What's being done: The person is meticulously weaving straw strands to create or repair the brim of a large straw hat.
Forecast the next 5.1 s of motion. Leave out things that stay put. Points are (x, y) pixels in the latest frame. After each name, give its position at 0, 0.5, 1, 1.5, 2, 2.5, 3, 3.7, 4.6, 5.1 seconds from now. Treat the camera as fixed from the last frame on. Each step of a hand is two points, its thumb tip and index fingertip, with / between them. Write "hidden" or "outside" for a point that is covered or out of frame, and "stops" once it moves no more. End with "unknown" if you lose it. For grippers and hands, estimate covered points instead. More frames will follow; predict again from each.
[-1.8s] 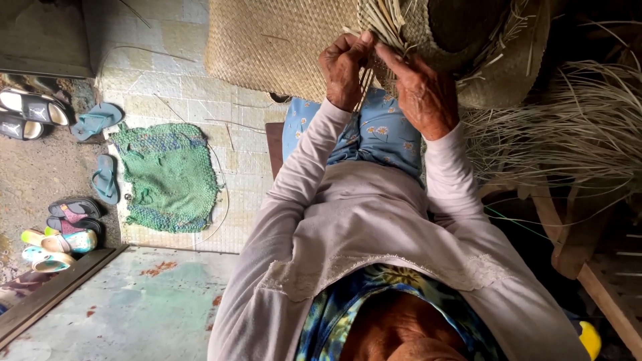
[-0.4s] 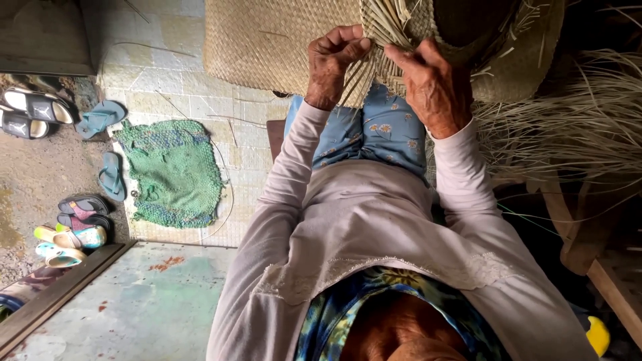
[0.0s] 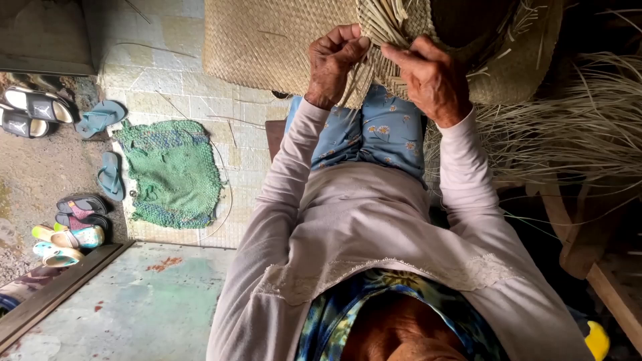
left hand: (365, 41)/(361, 32) (365, 42)/(364, 32) (359, 42)/(361, 35) (357, 42)/(361, 33) (361, 45)/(360, 31) (363, 43)/(367, 37) (351, 63)/(352, 65) (360, 40)/(358, 41) (371, 37)/(362, 32) (357, 36)/(349, 21)
right hand: (408, 59)/(384, 43) (403, 58)/(384, 44) (399, 58)/(377, 45) (393, 59)/(376, 42) (397, 55)/(375, 42) (393, 54)/(386, 51) (394, 54)/(389, 53) (393, 53)/(386, 48) (398, 56)/(390, 53) (395, 69)/(387, 46)

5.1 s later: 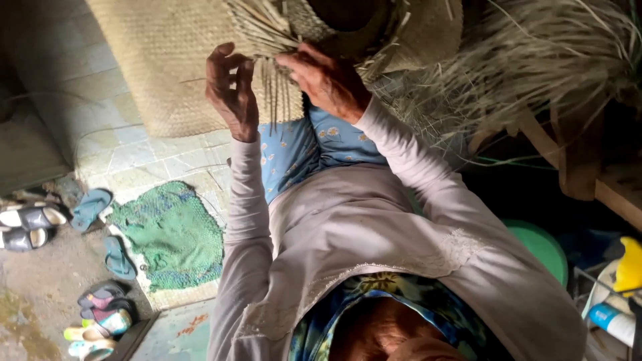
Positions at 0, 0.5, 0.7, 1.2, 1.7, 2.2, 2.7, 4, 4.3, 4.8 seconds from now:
woven straw hat: (323, 22) (324, 24) (324, 21) (324, 5) (325, 22) (328, 24) (326, 25) (324, 23) (328, 19) (319, 17)
left hand: (245, 58)/(232, 48) (263, 61)/(271, 77) (260, 59)/(266, 78) (259, 62)/(260, 63) (262, 67)/(258, 57) (263, 70)/(259, 58) (262, 65)/(256, 59) (251, 65)/(254, 60) (251, 70)/(247, 51) (256, 76)/(255, 76)
right hand: (299, 74)/(278, 56) (291, 73)/(274, 70) (296, 74)/(267, 62) (349, 93)/(327, 80) (313, 82)/(290, 80) (302, 72)/(278, 66) (302, 66)/(278, 60) (291, 63)/(266, 63) (287, 65)/(279, 67) (294, 65)/(286, 68)

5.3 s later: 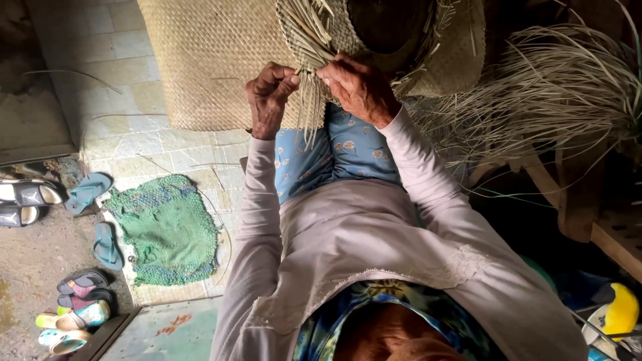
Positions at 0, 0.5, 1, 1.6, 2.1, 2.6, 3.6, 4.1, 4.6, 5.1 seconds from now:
left hand: (298, 77)/(294, 78) (301, 74)/(294, 76) (300, 74)/(296, 71) (300, 68)/(291, 60) (305, 68)/(298, 69) (312, 76)/(311, 102) (301, 69)/(301, 70) (301, 68)/(299, 70) (300, 76)/(298, 67) (300, 77)/(299, 69)
right hand: (329, 76)/(322, 75) (330, 76)/(322, 75) (329, 76)/(321, 75) (329, 76)/(318, 73) (329, 77)/(321, 76) (328, 78)/(324, 79) (388, 102)/(362, 85) (401, 95)/(397, 79) (350, 93)/(325, 80) (352, 91)/(323, 76)

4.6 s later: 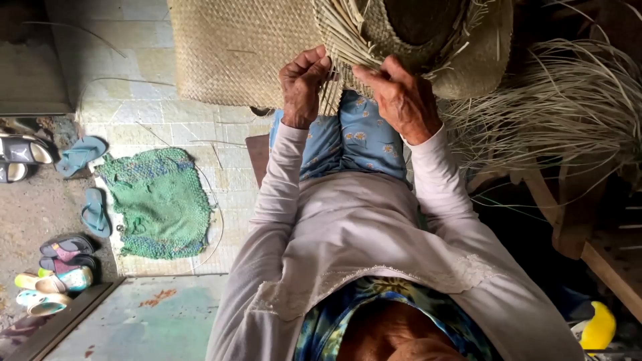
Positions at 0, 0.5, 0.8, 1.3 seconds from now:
right hand: (378, 84)/(355, 66) (380, 82)/(354, 62) (374, 71)/(351, 59) (368, 72)/(350, 59)

